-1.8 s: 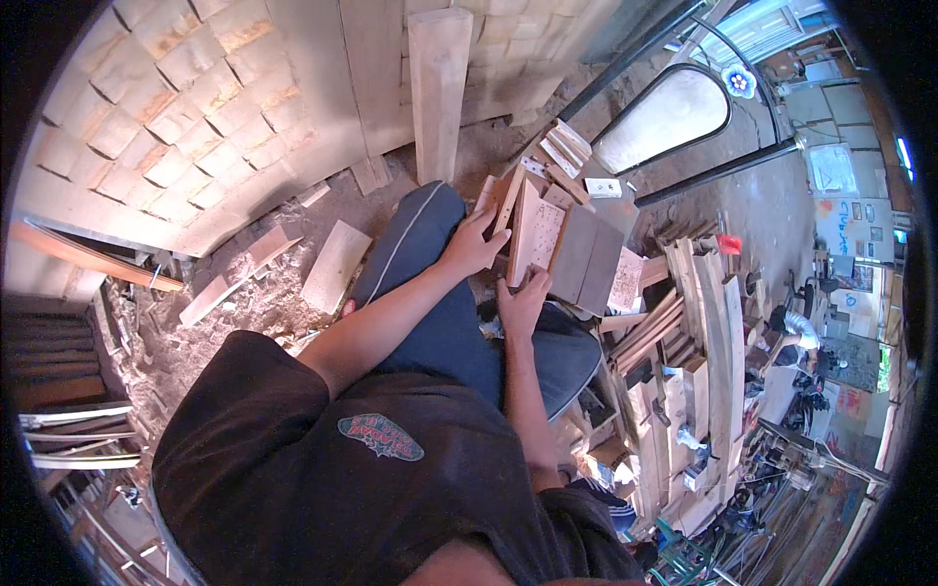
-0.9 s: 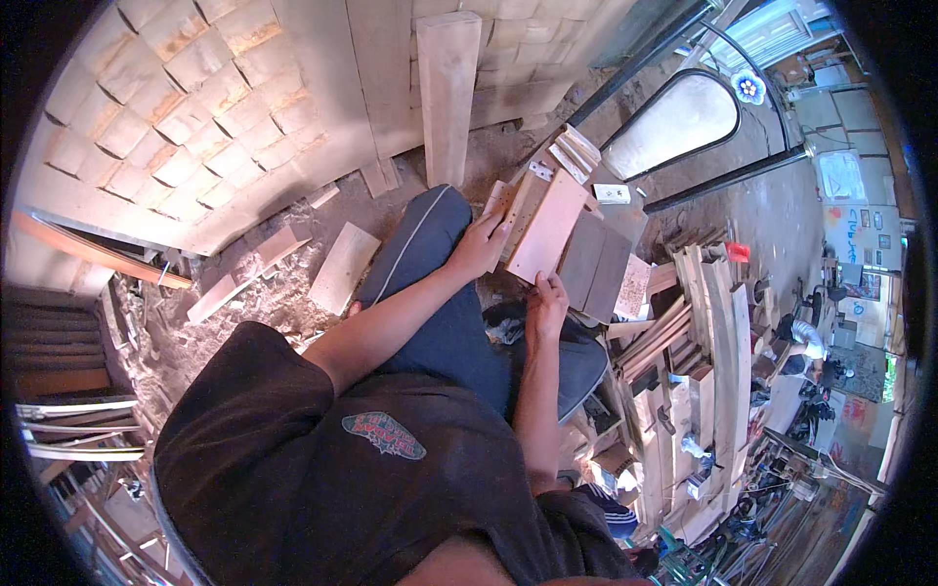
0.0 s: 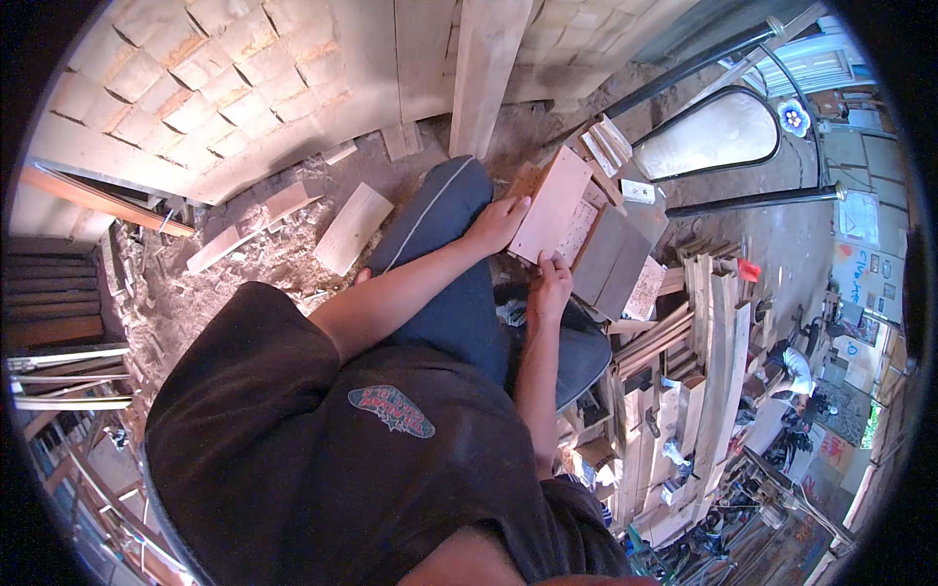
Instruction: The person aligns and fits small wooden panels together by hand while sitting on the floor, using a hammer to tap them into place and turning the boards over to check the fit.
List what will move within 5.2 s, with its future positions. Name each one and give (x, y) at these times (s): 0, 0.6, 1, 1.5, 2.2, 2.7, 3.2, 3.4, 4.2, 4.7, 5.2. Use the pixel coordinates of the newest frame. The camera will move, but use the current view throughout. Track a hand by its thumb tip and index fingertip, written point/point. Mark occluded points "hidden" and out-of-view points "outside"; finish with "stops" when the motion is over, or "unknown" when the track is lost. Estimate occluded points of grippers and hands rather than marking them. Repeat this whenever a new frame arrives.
left hand: (525, 202)/(528, 208) (516, 261)/(519, 224) (510, 255)/(510, 203) (503, 249)/(506, 196) (509, 254)/(515, 204) (511, 253)/(516, 203) (512, 254)/(519, 205) (511, 253)/(519, 205) (521, 259)/(530, 209) (520, 257)/(526, 210) (514, 254)/(517, 198)

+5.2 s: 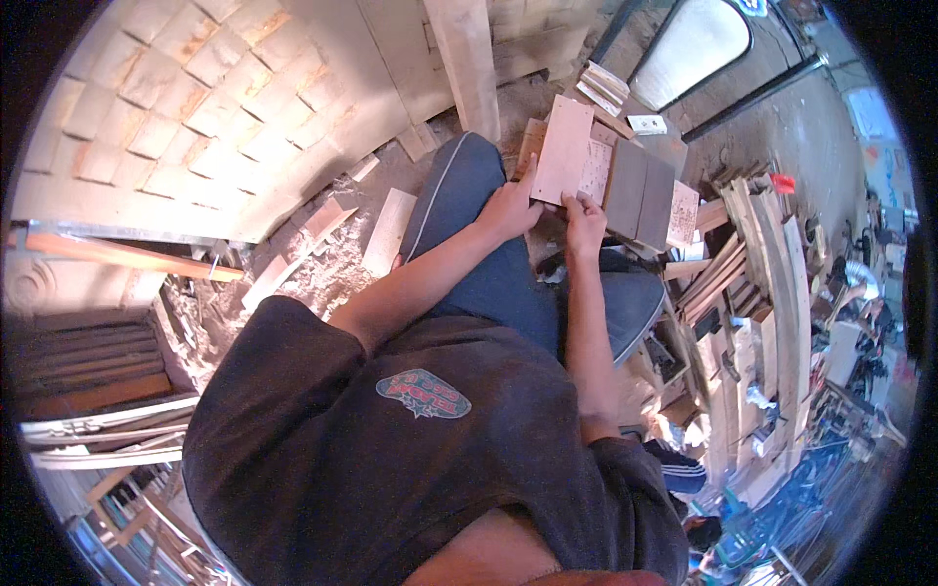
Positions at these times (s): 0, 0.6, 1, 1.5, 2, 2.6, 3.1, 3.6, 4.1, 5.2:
dark gray wooden panel: (626, 189) (626, 189) (626, 189) (626, 189) (626, 189) (621, 185) (610, 170) stops
left hand: (540, 204)/(527, 152) (525, 159)/(517, 138) (551, 122)/(546, 127) (551, 123)/(538, 132) stops
right hand: (564, 194)/(561, 191) (563, 195)/(559, 193) (552, 191)/(552, 189) (550, 190)/(548, 189) (559, 190)/(550, 189) (612, 217)/(604, 218) (599, 210)/(595, 202) (595, 209)/(595, 200) (587, 209)/(589, 198) (583, 209)/(587, 199)

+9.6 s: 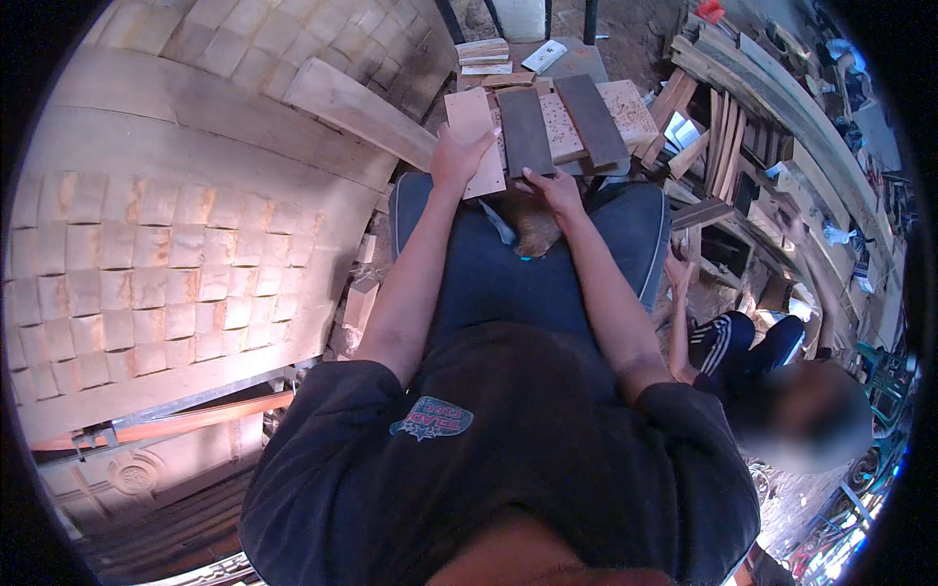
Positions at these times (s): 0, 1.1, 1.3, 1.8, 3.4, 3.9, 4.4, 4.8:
light pinkish wooden panel: (475, 139) (476, 141) (483, 143) (490, 142) (540, 132) stops
brown wooden panel: hidden hidden (458, 123) (462, 126) (465, 146) (465, 146) (464, 129) (486, 128)
left hand: (495, 134)/(453, 129) (487, 132)/(455, 130) (483, 131)/(458, 131) (475, 126)/(455, 134) unknown
right hand: (526, 166)/(529, 162) (511, 193)/(515, 197) (507, 183)/(503, 184) (509, 179)/(509, 180) (565, 152)/(568, 160) (566, 151)/(549, 166) (561, 150)/(543, 167) (542, 154)/(543, 163)

